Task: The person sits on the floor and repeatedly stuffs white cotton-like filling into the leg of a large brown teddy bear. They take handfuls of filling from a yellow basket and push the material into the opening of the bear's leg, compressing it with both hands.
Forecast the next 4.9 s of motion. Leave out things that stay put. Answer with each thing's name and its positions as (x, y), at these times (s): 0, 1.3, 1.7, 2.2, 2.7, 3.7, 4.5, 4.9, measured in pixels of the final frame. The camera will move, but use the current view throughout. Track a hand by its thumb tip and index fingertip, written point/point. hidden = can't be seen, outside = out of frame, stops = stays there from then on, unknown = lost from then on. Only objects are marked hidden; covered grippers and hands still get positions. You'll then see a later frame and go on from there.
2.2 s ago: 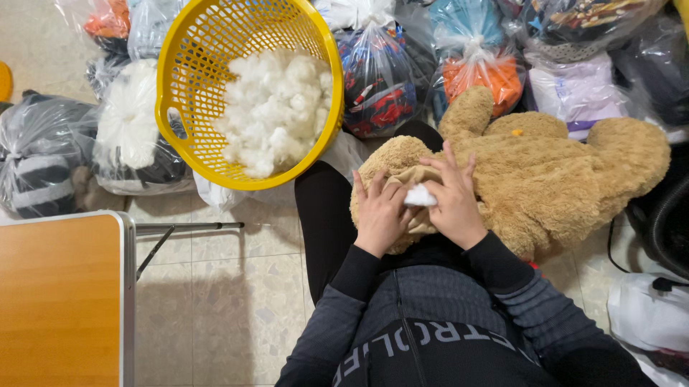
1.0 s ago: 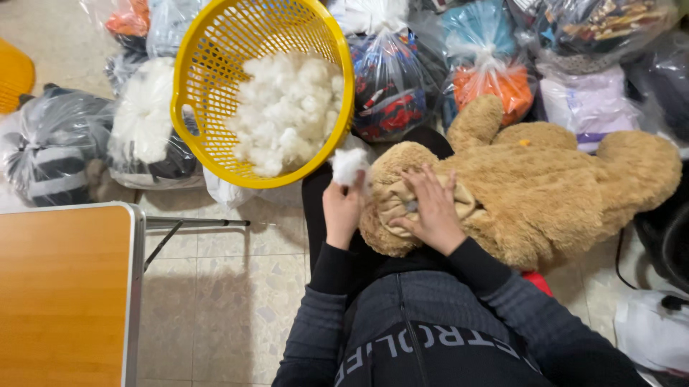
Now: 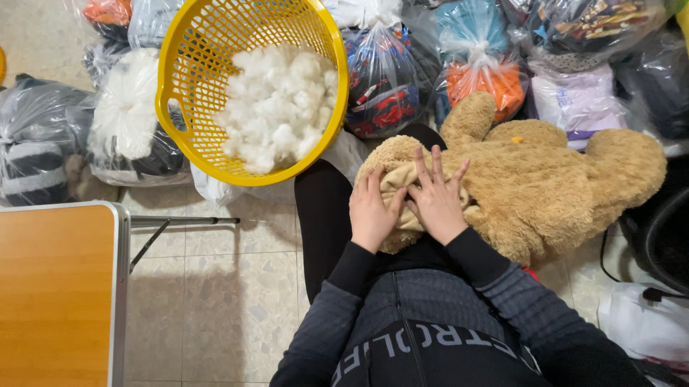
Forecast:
white stuffing clump: hidden (412, 200) (407, 199) (413, 198) (419, 197) (424, 194) (402, 182) hidden
left hand: (403, 190)/(381, 174) (392, 186)/(379, 186) (392, 186)/(379, 185) (391, 187)/(380, 189) (392, 187)/(380, 185) (402, 202)/(407, 199) (390, 196)/(391, 178) (311, 145)/(299, 134)
right hand: (404, 197)/(412, 192) (427, 196)/(423, 203) (403, 199)/(413, 198) (406, 200)/(411, 201) (439, 197)/(428, 197) (444, 197)/(427, 191) (408, 198)/(412, 173) (413, 200)/(409, 185)

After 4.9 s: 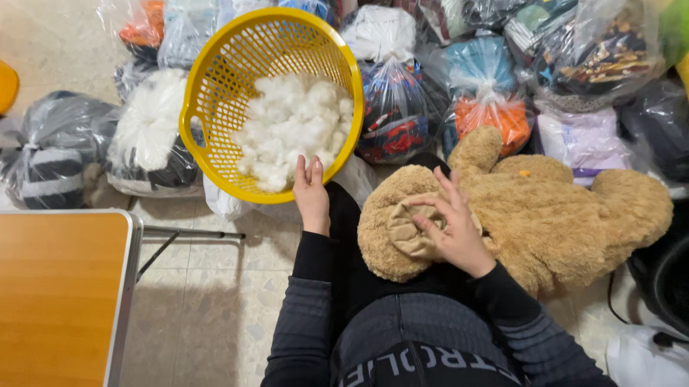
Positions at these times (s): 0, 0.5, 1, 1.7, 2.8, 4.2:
left hand: (317, 162)/(306, 152) (404, 209)/(395, 190) (427, 201)/(413, 164) (407, 200)/(395, 203) (398, 193)/(393, 192) (398, 194)/(389, 196)
right hand: (415, 220)/(411, 206) (413, 219)/(416, 217) (419, 221)/(427, 217) (416, 224)/(424, 226) (417, 224)/(425, 228) (431, 231)/(438, 233)

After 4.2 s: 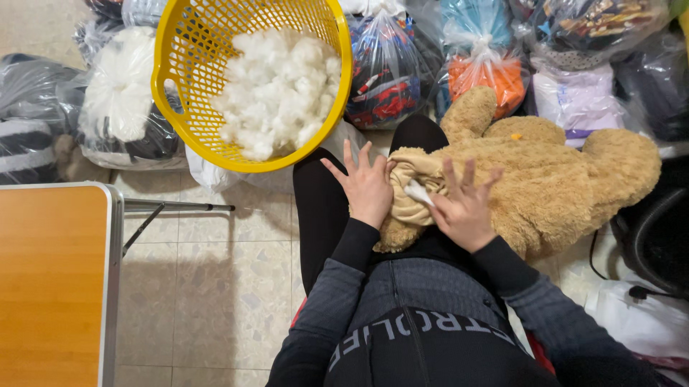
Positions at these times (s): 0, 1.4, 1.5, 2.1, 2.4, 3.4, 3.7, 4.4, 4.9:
white stuffing clump: (419, 192) (415, 190) (415, 190) (420, 191) (425, 190) (432, 186) (428, 179) (376, 172) (403, 175)
left hand: (394, 163)/(384, 166) (384, 167)/(385, 175) (384, 166)/(386, 174) (389, 163)/(377, 170) (384, 157)/(371, 165) (407, 180)/(414, 181) (403, 181)/(414, 179) (353, 168)/(360, 156) (407, 186)/(413, 151)
right hand: (427, 201)/(434, 203) (415, 186)/(420, 188) (414, 191)/(420, 190) (419, 198)/(422, 190) (427, 199)/(433, 191) (429, 195)/(430, 171) (432, 188)/(435, 164) (390, 187)/(390, 164) (408, 181)/(408, 167)

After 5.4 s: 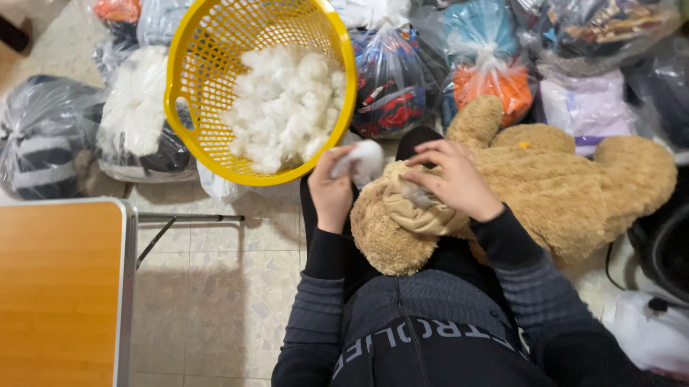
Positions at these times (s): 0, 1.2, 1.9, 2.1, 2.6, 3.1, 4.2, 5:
left hand: (352, 163)/(351, 148) (398, 202)/(382, 206) (420, 186)/(398, 180) (413, 171)/(399, 179) (403, 174)/(399, 189) (400, 171)/(391, 180) (398, 176)/(395, 177) (402, 176)/(395, 179)
right hand: (412, 179)/(412, 170) (442, 195)/(443, 196) (418, 211)/(426, 208) (418, 211)/(430, 215) (422, 221)/(433, 213) (435, 210)/(441, 207) (418, 204)/(413, 192) (445, 213)/(439, 208)

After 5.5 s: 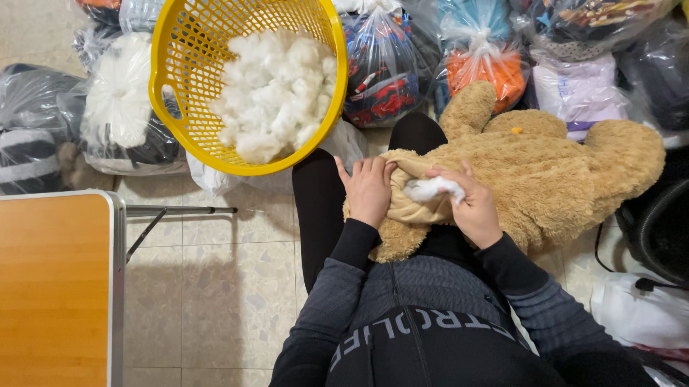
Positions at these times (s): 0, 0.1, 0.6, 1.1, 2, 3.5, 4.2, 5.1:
white stuffing clump: (434, 189) (434, 189) (423, 193) (416, 194) (253, 134) hidden hidden hidden
left hand: (392, 163)/(386, 163) (403, 172)/(398, 163) (404, 189)/(412, 182) (410, 184)/(417, 179) (285, 126)/(290, 131) (398, 195)/(398, 173) (393, 195)/(401, 162) (419, 201)/(413, 194)
right hand: (447, 188)/(433, 179) (448, 187)/(436, 181) (416, 211)/(425, 181) (414, 205)/(434, 170) (401, 206)/(409, 169) (429, 164)/(421, 167) (430, 182)/(433, 171) (427, 162)/(430, 163)

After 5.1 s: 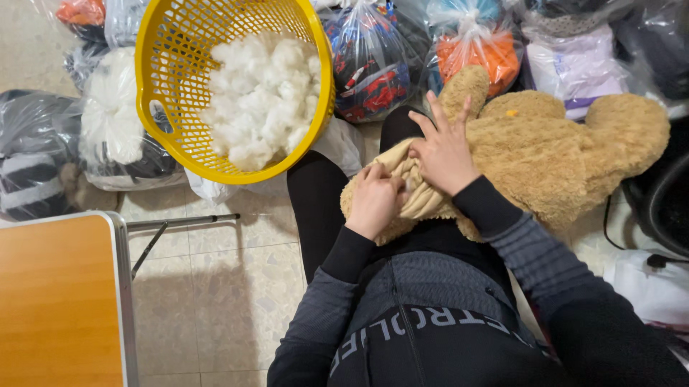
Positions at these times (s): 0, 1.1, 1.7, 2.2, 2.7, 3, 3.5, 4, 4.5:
white stuffing clump: (407, 186) (407, 178) (384, 177) (380, 181) (321, 167) (262, 153) hidden hidden hidden
left hand: (407, 194)/(401, 187) (400, 183)/(398, 176) (372, 174)/(368, 170) (359, 179)/(363, 173) (310, 172)/(315, 161) (258, 160)/(261, 149) (278, 159)/(259, 146) (309, 167)/(305, 160) (409, 194)/(405, 170)
right hand: (413, 153)/(417, 154) (424, 163)/(409, 152) (407, 167)/(405, 156) (404, 197)/(404, 174) (406, 190)/(407, 170) (414, 190)/(420, 172) (415, 194)/(424, 179) (417, 198)/(430, 195) (426, 181)/(435, 177)

